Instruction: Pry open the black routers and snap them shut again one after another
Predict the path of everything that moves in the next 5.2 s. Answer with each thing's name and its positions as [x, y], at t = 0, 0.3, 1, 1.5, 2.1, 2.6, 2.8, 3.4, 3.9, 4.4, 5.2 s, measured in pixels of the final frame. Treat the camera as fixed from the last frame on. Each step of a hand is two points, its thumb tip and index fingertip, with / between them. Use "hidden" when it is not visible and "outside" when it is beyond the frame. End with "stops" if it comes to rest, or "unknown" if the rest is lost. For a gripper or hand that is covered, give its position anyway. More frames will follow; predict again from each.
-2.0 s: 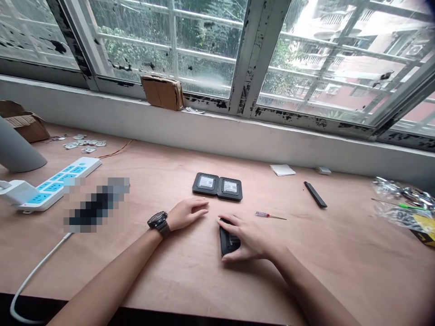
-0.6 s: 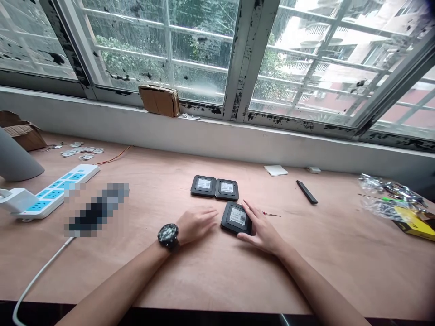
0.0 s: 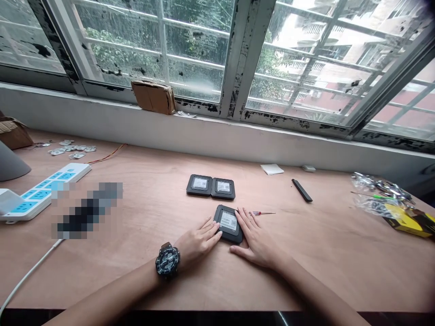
black router with white label: [228, 224] [227, 227] [233, 238] [231, 238] [231, 238] [231, 238] [231, 238] [231, 238] [234, 239] [227, 233] [166, 195]
small red-handled screwdriver: [260, 213] [260, 213] [262, 213] [251, 216] [247, 217] [227, 216] [223, 214] [226, 214] [267, 198] [251, 214] [265, 214]
left hand: [213, 240]/[223, 237] [213, 237]/[217, 231] [222, 257]/[224, 222] [209, 227]/[211, 209] [204, 219]/[207, 211] [201, 216]/[203, 211] [201, 217]/[203, 211] [200, 216]/[203, 211] [205, 244]/[227, 230] [229, 253]/[239, 230] [175, 207]/[178, 192]

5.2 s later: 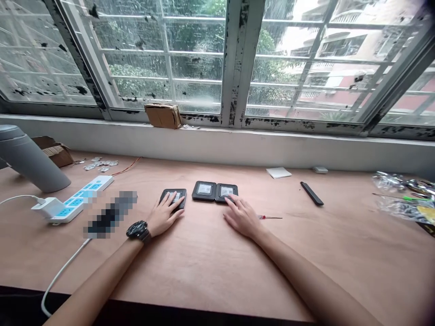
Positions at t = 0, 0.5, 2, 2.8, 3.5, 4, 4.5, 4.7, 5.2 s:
black router with white label: [173, 199] [189, 187] [202, 191] stops
black router with white label: [227, 193] [231, 214] [237, 237] [238, 236] [237, 235] [237, 237] stops
small red-handled screwdriver: [267, 217] [267, 217] [262, 202] [250, 214] [251, 212] [251, 217] [253, 218] stops
left hand: [182, 211]/[185, 197] [198, 199]/[202, 189] [225, 236]/[226, 210] [229, 249]/[232, 218] [228, 259]/[233, 217] [227, 261]/[231, 216] stops
right hand: [227, 214]/[225, 198] [230, 238]/[228, 218] [257, 204]/[257, 203] [256, 209]/[249, 207] [257, 204]/[250, 204] [256, 209]/[251, 211] [256, 215]/[250, 213] [256, 212]/[250, 213] [259, 211]/[252, 211]

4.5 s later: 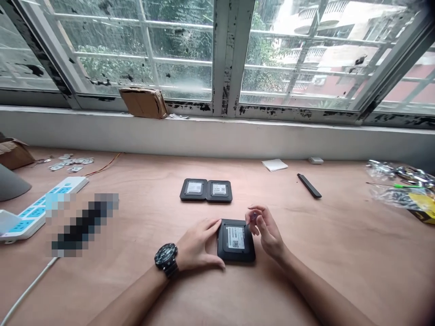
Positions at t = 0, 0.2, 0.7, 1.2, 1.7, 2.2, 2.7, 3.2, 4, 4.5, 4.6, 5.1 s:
small red-handled screwdriver: [252, 219] [250, 215] [254, 216] [255, 216] [256, 213] [231, 213] [227, 215] [226, 212] [262, 213] [267, 214] stops
left hand: [225, 271]/[226, 219] [226, 270]/[226, 219] [227, 270]/[226, 218] [225, 268]/[226, 218] [228, 271]/[226, 220] [218, 260]/[217, 216] [217, 259]/[217, 219] [220, 258]/[221, 223] [229, 271]/[231, 215] [225, 263]/[225, 211] stops
right hand: [256, 215]/[249, 212] [256, 212]/[249, 213] [259, 210]/[251, 211] [260, 211]/[253, 211] [260, 207]/[254, 206] [236, 205]/[230, 206] [227, 211]/[223, 210] [230, 206]/[223, 204] [253, 220]/[247, 215] [230, 225]/[240, 218] [225, 225]/[237, 217] [221, 224]/[236, 221]

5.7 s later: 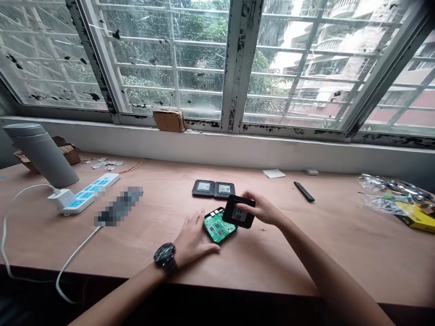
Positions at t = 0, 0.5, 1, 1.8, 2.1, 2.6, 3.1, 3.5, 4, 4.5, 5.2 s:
black router with white label: [220, 225] [217, 225] [210, 223] [214, 223] [215, 223] [232, 226] stops
black router cover: [239, 211] [248, 234] [248, 238] [249, 228] [249, 228] [269, 220] [230, 223] [229, 225] [228, 225] hidden hidden
left hand: [219, 248]/[208, 207] [216, 242]/[215, 209] [207, 239]/[205, 206] unknown
right hand: [238, 207]/[240, 205] [263, 225]/[260, 231] [256, 258]/[246, 217] [266, 250]/[263, 213] [263, 247]/[255, 209] [277, 215]/[271, 198] [224, 242]/[216, 210] [221, 244]/[216, 213] [221, 246]/[216, 213] [238, 253]/[234, 210] [238, 250]/[232, 215]

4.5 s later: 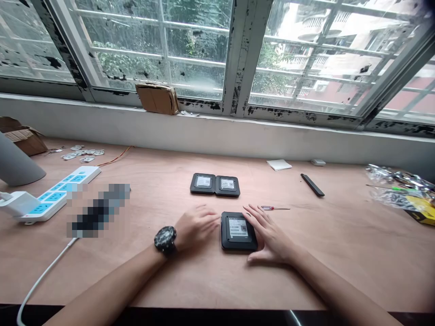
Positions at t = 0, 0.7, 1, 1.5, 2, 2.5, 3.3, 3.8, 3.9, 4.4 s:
black router with white label: [239, 232] [240, 230] [243, 231] [247, 233] [246, 233] [246, 233] [246, 233] [248, 233] [244, 233] [234, 229]
small red-handled screwdriver: [273, 208] [273, 208] [273, 208] [274, 201] [264, 206] [260, 207] [239, 207] [268, 202] [265, 201] [262, 207]
left hand: [218, 226]/[224, 221] [227, 253]/[241, 248] [222, 239]/[235, 235] [235, 248]/[235, 218] [221, 230]/[222, 215] [219, 227]/[222, 219] [216, 223]/[219, 217] [212, 241]/[238, 226] [213, 249]/[240, 233] [243, 250]/[251, 228]
right hand: [248, 262]/[242, 211] [248, 258]/[240, 217] [259, 226]/[250, 214] [273, 205]/[269, 200] [271, 201]/[263, 196] [263, 203]/[263, 202] [244, 201]/[239, 201] [260, 202]/[262, 202] [260, 201]/[261, 201] [255, 208]/[255, 208]

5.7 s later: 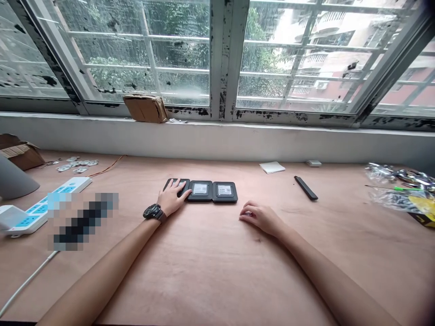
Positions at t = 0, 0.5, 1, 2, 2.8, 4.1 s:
black router with white label: [200, 190] [210, 192] stops
black router with white label: [177, 189] [187, 191] stops
black router with white label: [225, 192] [234, 193] [237, 198] [233, 244] [237, 247] [235, 248]
small red-handled screwdriver: [249, 214] [249, 212] [265, 196] [258, 198] [250, 217] [247, 220]
left hand: [190, 191]/[187, 183] [200, 190]/[196, 184] [238, 207]/[235, 196] [214, 237]/[218, 221] [225, 265]/[227, 240] [201, 204]/[202, 191]
right hand: [241, 217]/[242, 218] [241, 214]/[242, 214] [258, 196]/[259, 194] [250, 200]/[250, 196] [257, 211]/[254, 209] [251, 210]/[245, 211]

